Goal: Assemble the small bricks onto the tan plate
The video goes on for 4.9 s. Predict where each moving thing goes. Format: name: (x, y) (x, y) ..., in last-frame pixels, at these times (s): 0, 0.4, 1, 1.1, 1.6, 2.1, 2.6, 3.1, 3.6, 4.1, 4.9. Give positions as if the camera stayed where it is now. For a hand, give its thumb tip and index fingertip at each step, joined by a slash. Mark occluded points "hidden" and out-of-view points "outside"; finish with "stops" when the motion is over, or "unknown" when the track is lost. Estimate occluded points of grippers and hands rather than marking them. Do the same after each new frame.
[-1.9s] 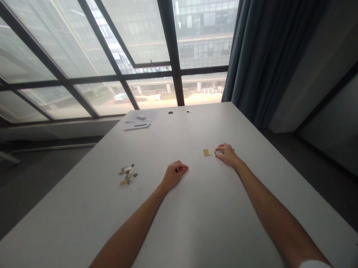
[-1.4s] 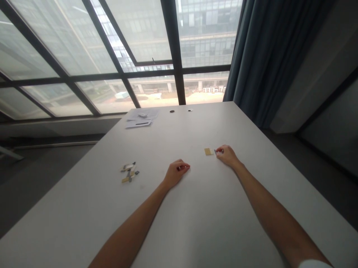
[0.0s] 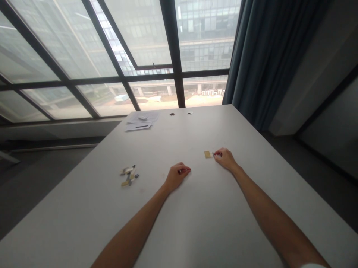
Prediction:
right hand: (216, 156)/(214, 155) (215, 156)/(214, 155) (215, 156)/(214, 155) (216, 156)/(215, 155) (210, 159)/(207, 163) (200, 178)/(200, 186) (200, 181)/(200, 190) stops

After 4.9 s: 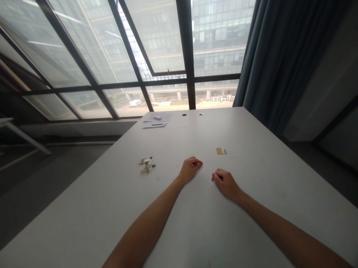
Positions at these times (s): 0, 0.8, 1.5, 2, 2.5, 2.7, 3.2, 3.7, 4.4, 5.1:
white brick: hidden hidden hidden hidden hidden hidden hidden (145, 157) (197, 164) (212, 169)
left hand: (202, 164)/(203, 164) (191, 152)/(192, 152) (145, 155)/(146, 155) (143, 156)/(145, 161) (138, 157)/(140, 156) (140, 158)/(141, 157) (144, 159)/(145, 159) (145, 157)/(142, 158) (197, 164)/(195, 165) (213, 169)/(209, 169)
right hand: (214, 174)/(213, 182) (214, 174)/(213, 182) (213, 175)/(214, 183) (213, 176)/(215, 184) (213, 176)/(215, 184) (213, 176)/(215, 184) (213, 176)/(215, 184) (213, 176)/(215, 184) (212, 175)/(211, 175) (213, 172)/(214, 167)

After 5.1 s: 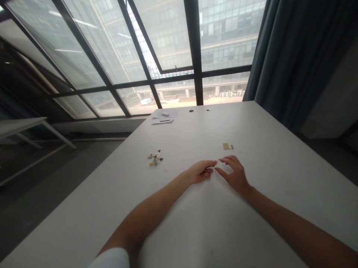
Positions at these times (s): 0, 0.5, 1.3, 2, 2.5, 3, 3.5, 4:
white brick: (217, 164) (224, 155) (226, 150) (225, 155) stops
left hand: (218, 163)/(214, 164) (217, 158)/(214, 144) (226, 153)/(226, 145) (226, 159)/(226, 152) stops
right hand: (218, 167)/(219, 161) (226, 157)/(226, 150) (227, 153)/(226, 147) (227, 158)/(226, 152) stops

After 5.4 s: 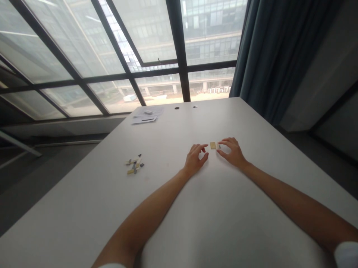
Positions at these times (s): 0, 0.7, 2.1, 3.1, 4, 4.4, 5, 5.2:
white brick: (218, 147) (225, 139) (222, 146) stops
right hand: (218, 150)/(218, 145) (225, 141)/(226, 137) (224, 147)/(223, 144) (225, 145)/(223, 146) stops

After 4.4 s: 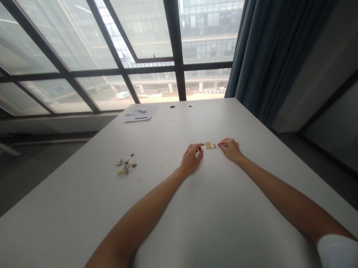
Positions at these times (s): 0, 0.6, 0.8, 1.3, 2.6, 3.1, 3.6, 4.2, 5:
left hand: (201, 151)/(205, 146) (201, 151)/(205, 146) (201, 151)/(204, 147) (200, 152)/(204, 149) (205, 160)/(204, 165) (204, 157)/(201, 162) (151, 141)/(152, 143) (124, 164)/(124, 165) (121, 168)/(118, 171)
right hand: (220, 144)/(218, 145) (219, 144)/(218, 145) (220, 144)/(218, 145) (215, 151)/(214, 154) (210, 162)/(214, 166) stops

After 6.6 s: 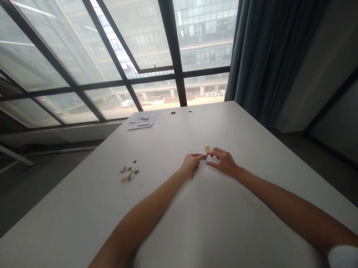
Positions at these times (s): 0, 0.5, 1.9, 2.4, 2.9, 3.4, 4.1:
wide gray brick: (205, 157) (207, 156) (209, 155) (209, 156) (209, 156) (209, 156) (220, 135)
right hand: (208, 162)/(207, 155) (208, 161)/(210, 155) (212, 159)/(213, 154) (212, 159)/(212, 155) (212, 159)/(211, 155) (212, 159)/(211, 155) (222, 138)/(223, 134)

